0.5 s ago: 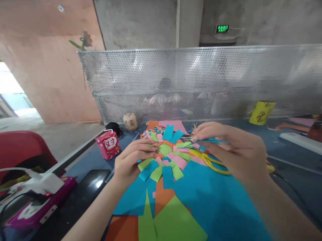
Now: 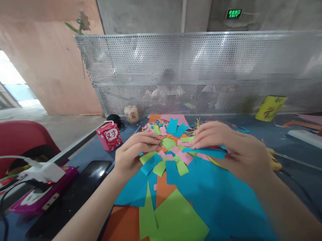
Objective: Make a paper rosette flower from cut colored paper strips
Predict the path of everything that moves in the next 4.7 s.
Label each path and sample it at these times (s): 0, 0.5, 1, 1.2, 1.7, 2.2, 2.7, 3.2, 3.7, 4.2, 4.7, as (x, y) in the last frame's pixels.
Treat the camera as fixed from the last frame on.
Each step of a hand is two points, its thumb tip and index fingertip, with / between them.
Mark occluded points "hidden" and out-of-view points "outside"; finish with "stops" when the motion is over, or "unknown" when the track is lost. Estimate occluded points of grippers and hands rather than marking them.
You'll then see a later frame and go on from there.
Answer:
multicolored paper rosette: (169, 147) (168, 146) (168, 146) (168, 146) (170, 148) (167, 143) (175, 151) (175, 151) (172, 146) (166, 141) (168, 142)
small blue paper strip: (213, 148) hidden hidden hidden hidden (206, 141) (197, 121) (197, 122) (194, 119) hidden hidden
yellow hot glue gun: (274, 159) (274, 159) (274, 159) (274, 159) (274, 159) (274, 159) (274, 159) (274, 159) (274, 159) (250, 146) (240, 142)
left hand: (158, 151)/(162, 151) (160, 152)/(163, 152) (161, 156)/(161, 151) (161, 156)/(161, 150) (161, 155)/(160, 150) (159, 151)/(159, 144) (165, 152)/(164, 142) (164, 152)/(163, 143) (161, 149)/(160, 142) (156, 151)/(162, 150) (158, 152)/(163, 152)
right hand: (204, 151)/(196, 151) (206, 154)/(193, 158) (206, 155)/(192, 159) (206, 156)/(191, 159) (202, 164)/(184, 154) (198, 150)/(190, 136) (193, 137)/(192, 125) (198, 129)/(193, 124) (206, 123)/(198, 122) (244, 143)/(262, 150) unknown

